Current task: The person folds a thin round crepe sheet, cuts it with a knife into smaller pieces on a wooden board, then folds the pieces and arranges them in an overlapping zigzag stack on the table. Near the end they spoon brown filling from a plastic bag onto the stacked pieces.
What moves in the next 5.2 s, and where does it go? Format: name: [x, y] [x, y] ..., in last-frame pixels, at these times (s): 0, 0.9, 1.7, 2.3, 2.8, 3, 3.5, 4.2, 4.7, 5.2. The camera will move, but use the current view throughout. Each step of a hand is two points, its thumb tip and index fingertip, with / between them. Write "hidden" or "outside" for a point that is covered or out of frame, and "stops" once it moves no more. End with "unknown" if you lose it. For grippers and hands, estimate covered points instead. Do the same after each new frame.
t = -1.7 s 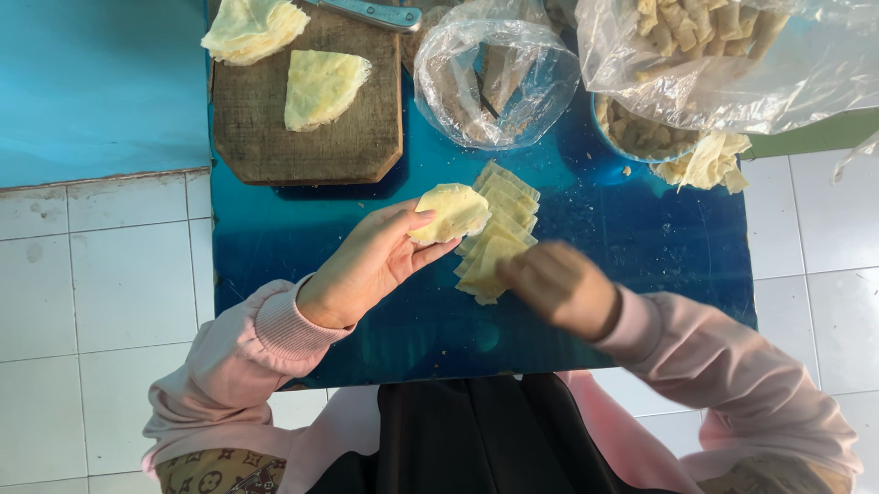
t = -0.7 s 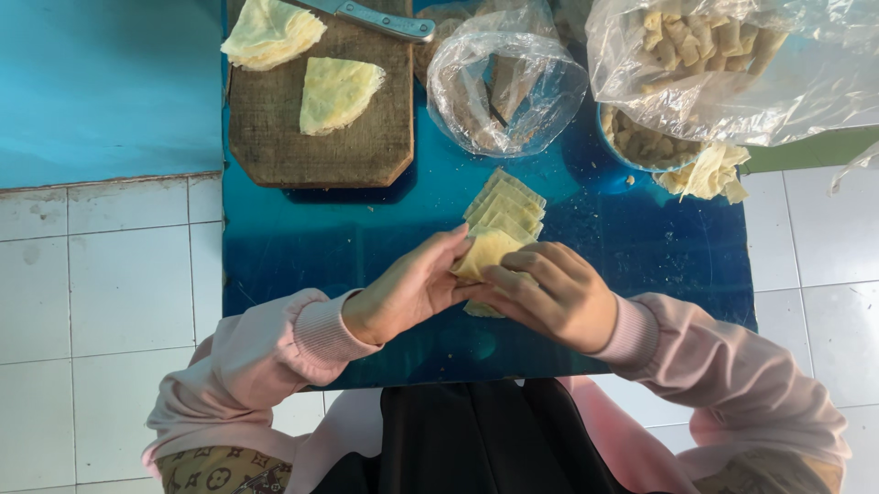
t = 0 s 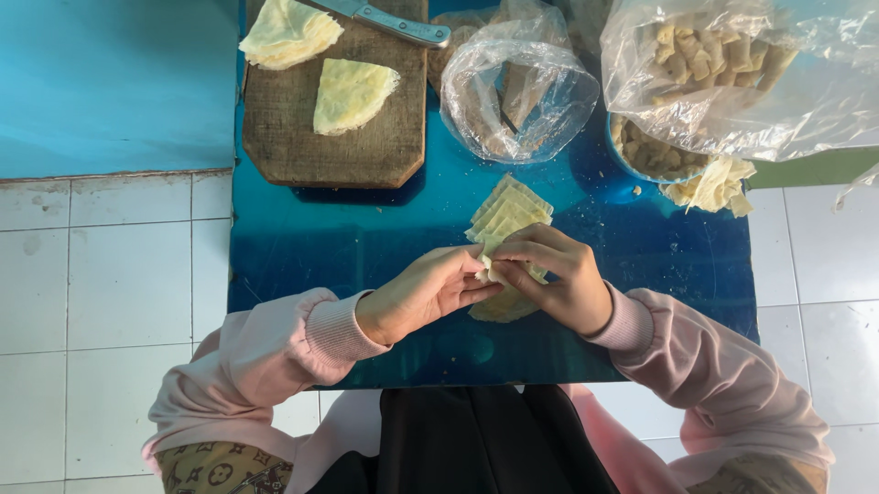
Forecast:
thin yellow crepe wedge: [492, 265] [542, 208] [504, 291] [504, 303] [504, 303] [504, 303] hidden hidden hidden hidden
thin speckled yellow crepe wedge: hidden [505, 263] [477, 233] [476, 234] [476, 236] [477, 237] [514, 308] stops
left hand: [478, 258]/[503, 258] [483, 270]/[510, 255] [450, 233]/[487, 214] [453, 233]/[487, 214] [449, 237]/[484, 218] [450, 238]/[485, 217] [495, 309]/[522, 288] [491, 332]/[497, 252] [492, 352]/[499, 281] [487, 359]/[507, 340]
right hand: [501, 272]/[496, 255] [572, 192]/[564, 188] [511, 320]/[492, 300] [536, 299]/[546, 288] [539, 301]/[550, 298] [539, 300]/[553, 294] [543, 306]/[533, 292] [518, 314]/[526, 300] [511, 319]/[523, 306] [618, 212]/[649, 170]

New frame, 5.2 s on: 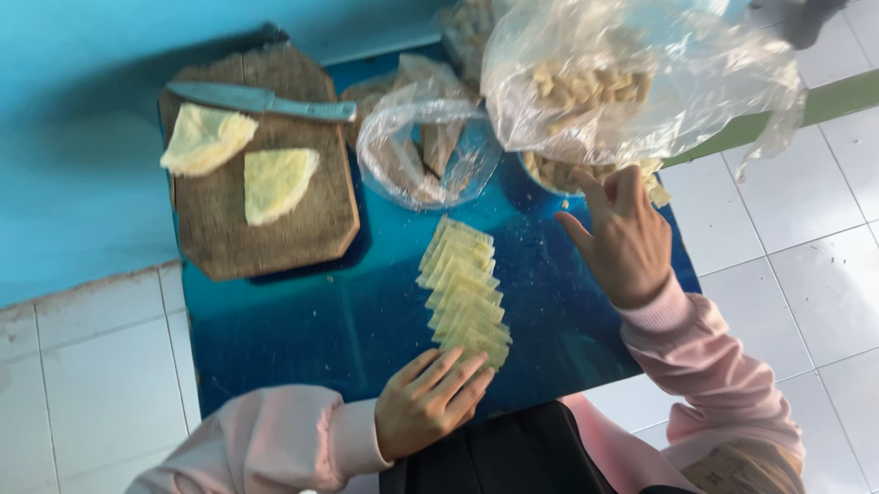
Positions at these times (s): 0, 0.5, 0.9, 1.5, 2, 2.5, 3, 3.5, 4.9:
left hand: [472, 393]/[486, 370] [475, 390]/[486, 372] [479, 398]/[493, 381] [489, 432]/[509, 426] [487, 428]/[513, 418] [490, 425]/[518, 415] [486, 401]/[481, 370] [487, 398]/[480, 365] [472, 388]/[475, 370]
right hand: [560, 223]/[576, 180] [556, 210]/[559, 174] [555, 208]/[557, 189] [556, 207]/[565, 174] [554, 206]/[563, 184] [553, 221]/[573, 187] [516, 348]/[490, 328] [513, 347]/[486, 305] [550, 194]/[544, 153]

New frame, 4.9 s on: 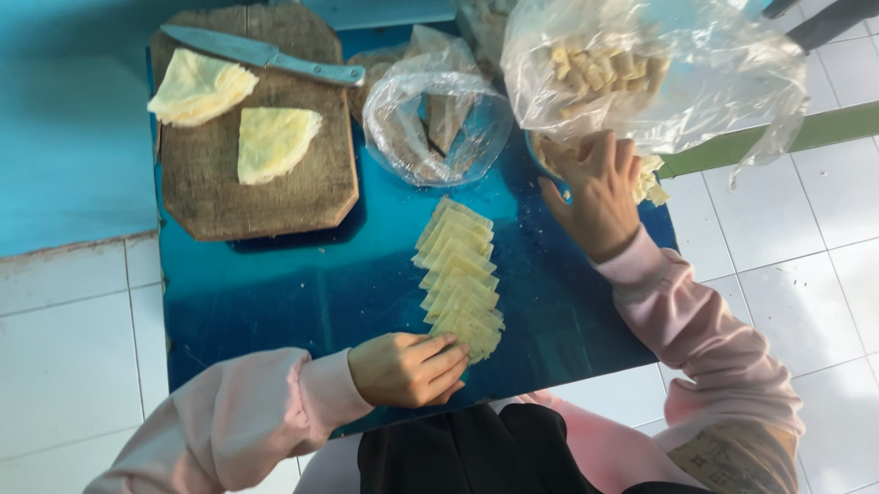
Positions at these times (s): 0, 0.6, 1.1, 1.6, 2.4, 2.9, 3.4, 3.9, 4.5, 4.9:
right hand: [547, 188]/[545, 146] [537, 185]/[545, 155] [537, 187]/[548, 162] [536, 253]/[537, 214] [499, 354]/[458, 315] [489, 303]/[453, 262] [581, 201]/[588, 157] [590, 191]/[577, 168] [590, 190]/[578, 168] [592, 192]/[589, 167]

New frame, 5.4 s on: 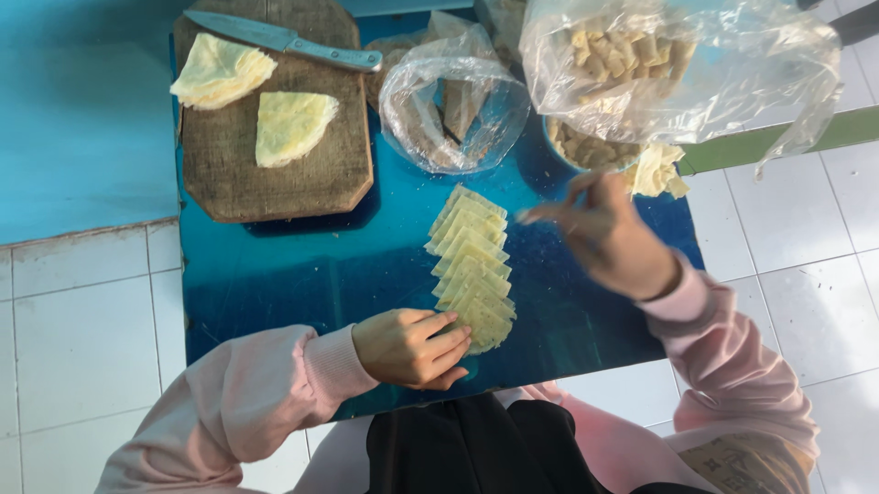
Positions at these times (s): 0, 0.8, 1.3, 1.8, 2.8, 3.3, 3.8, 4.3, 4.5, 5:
left hand: [462, 369]/[461, 338] [461, 313]/[450, 292] [461, 314]/[449, 296] [465, 316]/[451, 297] [461, 311]/[449, 295] [455, 311]/[448, 294] [451, 309]/[444, 294] [452, 311]/[446, 294] [452, 309]/[448, 294] [466, 367]/[457, 339]
right hand: [572, 228]/[537, 214] [531, 220]/[476, 215] [522, 219]/[461, 236] [521, 203]/[465, 206] [516, 188]/[457, 187] [580, 188]/[546, 159] [562, 174]/[562, 145] [563, 172]/[573, 151] [559, 183]/[587, 147] [506, 344]/[470, 308]

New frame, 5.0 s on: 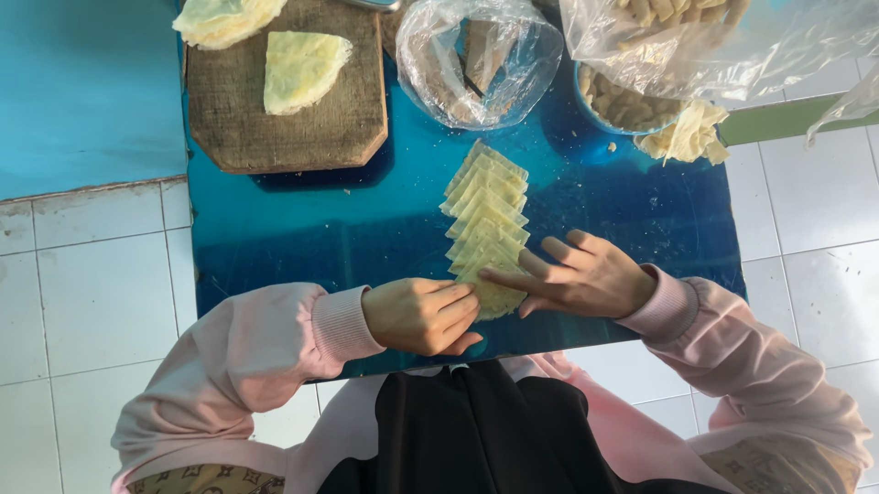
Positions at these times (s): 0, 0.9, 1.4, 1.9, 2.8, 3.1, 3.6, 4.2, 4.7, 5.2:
right hand: [518, 312]/[483, 275] [533, 290]/[499, 246] [536, 273]/[503, 233] [523, 261]/[490, 223] [521, 226]/[489, 190] [532, 208]/[502, 172] [516, 189]/[487, 148] [538, 198]/[534, 139] [624, 186]/[639, 133] [591, 182]/[656, 126]

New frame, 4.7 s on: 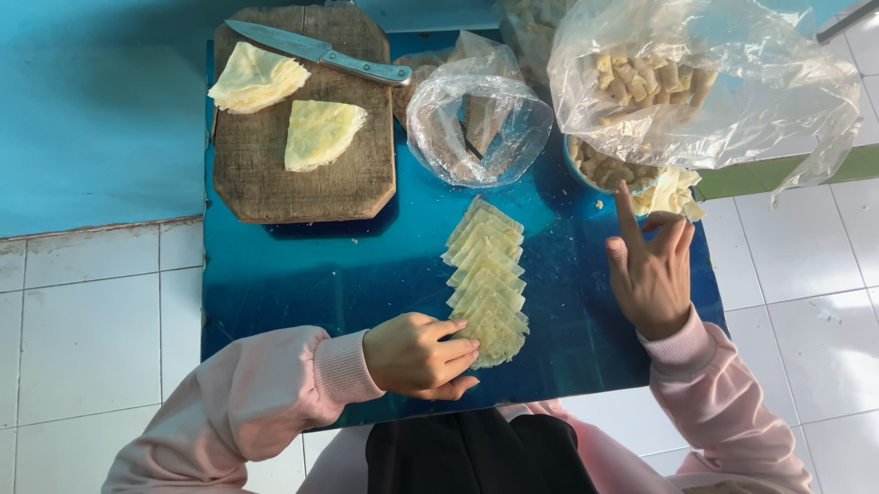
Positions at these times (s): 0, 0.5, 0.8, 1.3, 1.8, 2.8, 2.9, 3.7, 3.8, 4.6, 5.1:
left hand: [469, 382]/[466, 350] [467, 381]/[464, 351] [467, 382]/[466, 351] [468, 383]/[466, 350] [465, 383]/[464, 353] [463, 385]/[460, 360] [465, 385]/[461, 362] [438, 94]/[428, 95] [449, 80]/[442, 72] [446, 115]/[507, 68] [455, 175]/[455, 104]
right hand: [611, 238]/[623, 191] [580, 234]/[638, 186] [574, 253]/[624, 206] [627, 230]/[607, 191] [631, 232]/[621, 180] [472, 181]/[475, 149] [478, 181]/[469, 148] [473, 170]/[478, 158] [467, 163]/[472, 149] [504, 152]/[497, 132] [509, 145]/[510, 127]

